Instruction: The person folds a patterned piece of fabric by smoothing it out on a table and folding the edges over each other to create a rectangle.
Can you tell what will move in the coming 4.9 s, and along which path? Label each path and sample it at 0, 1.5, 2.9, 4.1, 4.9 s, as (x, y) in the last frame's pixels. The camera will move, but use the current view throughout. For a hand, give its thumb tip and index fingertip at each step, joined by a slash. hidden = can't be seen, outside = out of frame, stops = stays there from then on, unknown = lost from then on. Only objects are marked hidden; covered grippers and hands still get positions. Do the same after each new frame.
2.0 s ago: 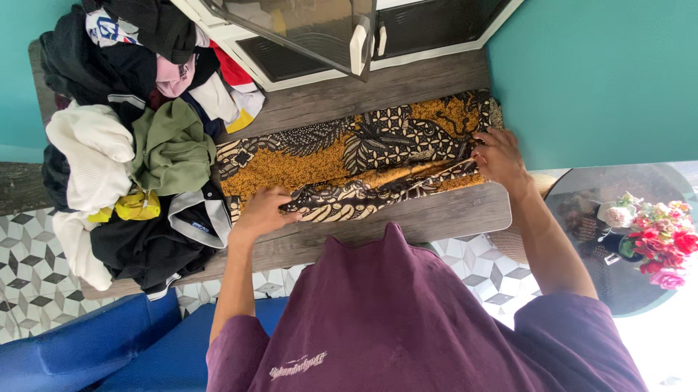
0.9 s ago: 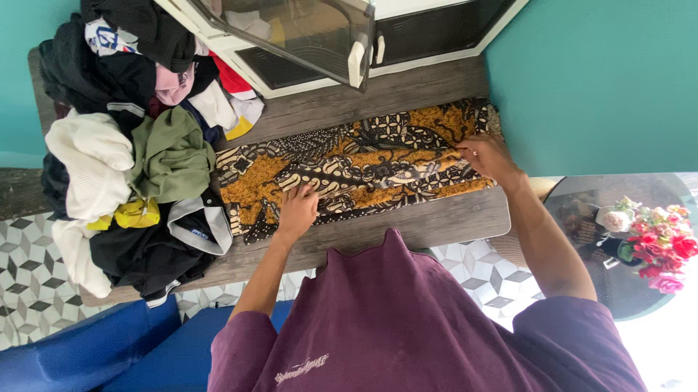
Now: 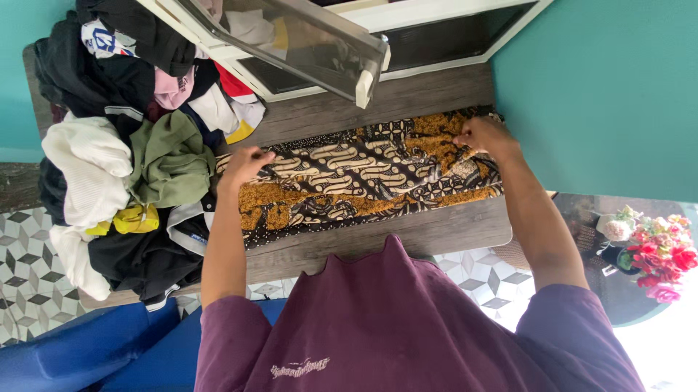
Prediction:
black, cream and orange batik fabric: (362, 174) (358, 173) (367, 173) (364, 175) (347, 176)
left hand: (274, 158)/(264, 159) (252, 160)/(235, 160) (348, 173)/(334, 147) (350, 185)/(340, 159) (325, 189)/(312, 168)
right hand: (454, 142)/(464, 143) (473, 126)/(480, 112) (436, 141)/(441, 119) (415, 166)/(418, 144) (485, 166)/(482, 161)

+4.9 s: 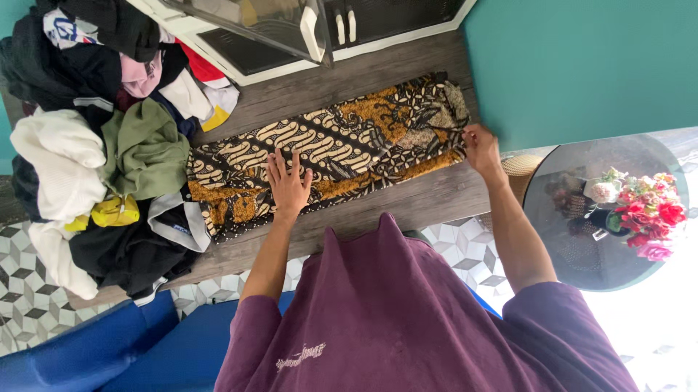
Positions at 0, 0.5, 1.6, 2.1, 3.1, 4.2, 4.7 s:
black, cream and orange batik fabric: (330, 156) (328, 158) (347, 150) (349, 147) (357, 150) (374, 136) (388, 137)
left hand: (310, 170)/(295, 150) (353, 184)/(345, 158) (249, 190)/(231, 181) (249, 203)/(229, 211) (251, 208)/(245, 201) (341, 195)/(343, 186) (275, 143)/(263, 123)
right hand: (468, 135)/(464, 130) (441, 139)/(442, 120) (399, 144)/(396, 124) (310, 142)/(299, 130) (246, 162)/(230, 150) (322, 116)/(328, 121) (323, 138)/(330, 126)

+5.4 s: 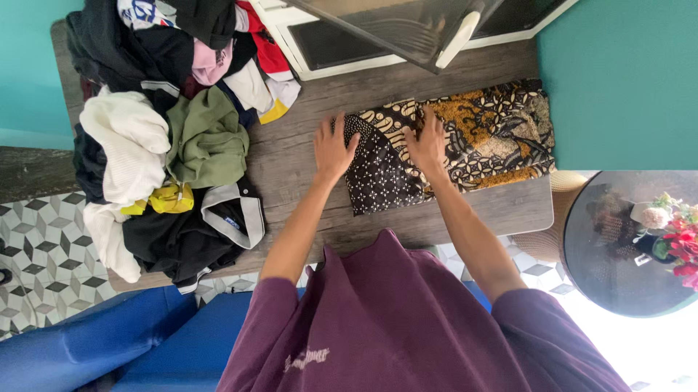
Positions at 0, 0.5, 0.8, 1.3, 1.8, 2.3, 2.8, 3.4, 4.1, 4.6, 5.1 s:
black, cream and orange batik fabric: (452, 147) (447, 144) (444, 143) stops
left hand: (357, 135)/(340, 114) (357, 158)/(344, 162) (359, 159)/(339, 160) (356, 160)/(341, 167) (346, 163)/(341, 168) (349, 160)/(328, 148) (353, 150)/(342, 126) (356, 146)/(342, 125) (368, 171)/(357, 148) (350, 170)/(342, 178) (357, 185)/(346, 172)
right hand: (409, 131)/(432, 105) (407, 152)/(421, 156) (414, 157)/(428, 150) (405, 137)/(423, 129) (410, 135)/(421, 125) (412, 131)/(428, 111) (347, 146)/(341, 123) (392, 117)/(401, 94) (378, 172)/(380, 148) (415, 150)/(436, 135) (419, 140)/(427, 138)

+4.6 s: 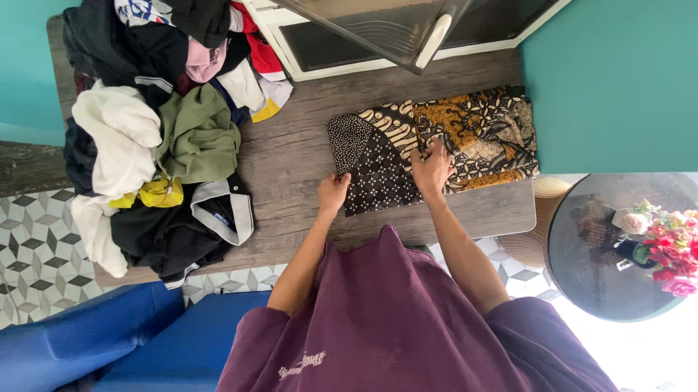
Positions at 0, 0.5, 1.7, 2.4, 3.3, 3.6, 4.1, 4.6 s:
left hand: (348, 172)/(341, 180) (356, 187)/(345, 174) (371, 178)/(362, 152) (356, 139)/(350, 120) (357, 114)/(347, 117) (373, 116)/(362, 105) (380, 110)/(376, 106) (385, 120)/(382, 98)
right hand: (413, 153)/(433, 140) (417, 143)/(424, 142) (380, 173)/(384, 148) (368, 128)/(364, 104) (404, 106)/(418, 100) (402, 114)/(418, 104) (416, 107)/(429, 93) (397, 149)/(406, 126)

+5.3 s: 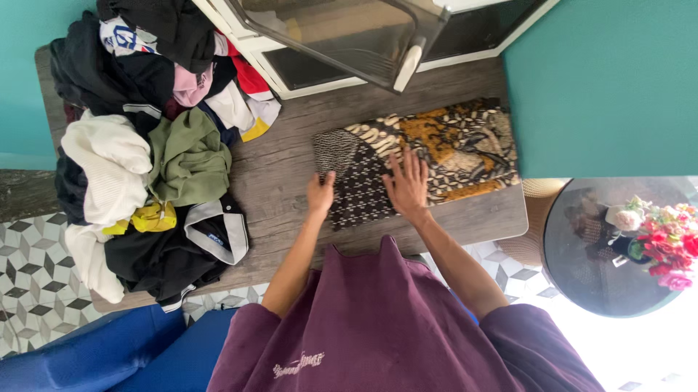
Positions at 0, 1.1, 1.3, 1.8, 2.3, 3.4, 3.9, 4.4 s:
black, cream and orange batik fabric: (418, 161) (381, 172) (381, 172) (386, 174) (386, 173) (398, 165) (399, 170) (402, 170)
left hand: (333, 171)/(325, 174) (303, 182)/(290, 186) (303, 182)/(291, 186) (315, 183)/(290, 182) (324, 180)/(304, 160) (340, 177)/(327, 155) (343, 191)/(334, 169) (322, 185)/(313, 187)
right hand: (385, 175)/(393, 151) (352, 176)/(378, 166) (355, 174)/(378, 165) (370, 172)/(384, 165) (350, 165)/(351, 139) (358, 162)/(360, 140) (372, 191)/(372, 168) (382, 189)/(384, 167)

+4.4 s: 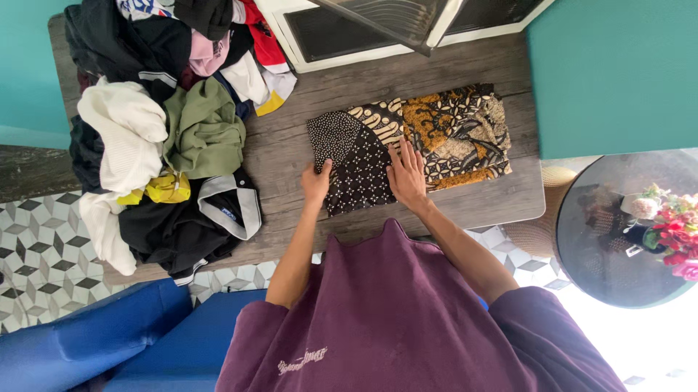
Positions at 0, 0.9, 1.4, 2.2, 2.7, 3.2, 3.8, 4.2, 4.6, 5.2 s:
black, cream and orange batik fabric: (410, 148) (435, 142) (429, 138) (431, 135) (432, 138) (397, 151) stops
left hand: (329, 161)/(320, 164) (432, 135)/(415, 134) (451, 157)/(444, 143) (401, 139)/(378, 126) (400, 143)/(385, 148) (363, 159)/(341, 145) (384, 133)/(377, 113) (385, 133)/(376, 114) (379, 152)/(352, 138) (355, 149)/(336, 133)
right hand: (389, 166)/(392, 144) (433, 136)/(419, 131) (450, 136)/(474, 119) (456, 121)/(460, 112) (468, 126)/(486, 123) (432, 139)/(451, 118) (386, 136)/(385, 113) (413, 112)/(430, 92) (428, 128)/(460, 107) (423, 153)/(468, 136)

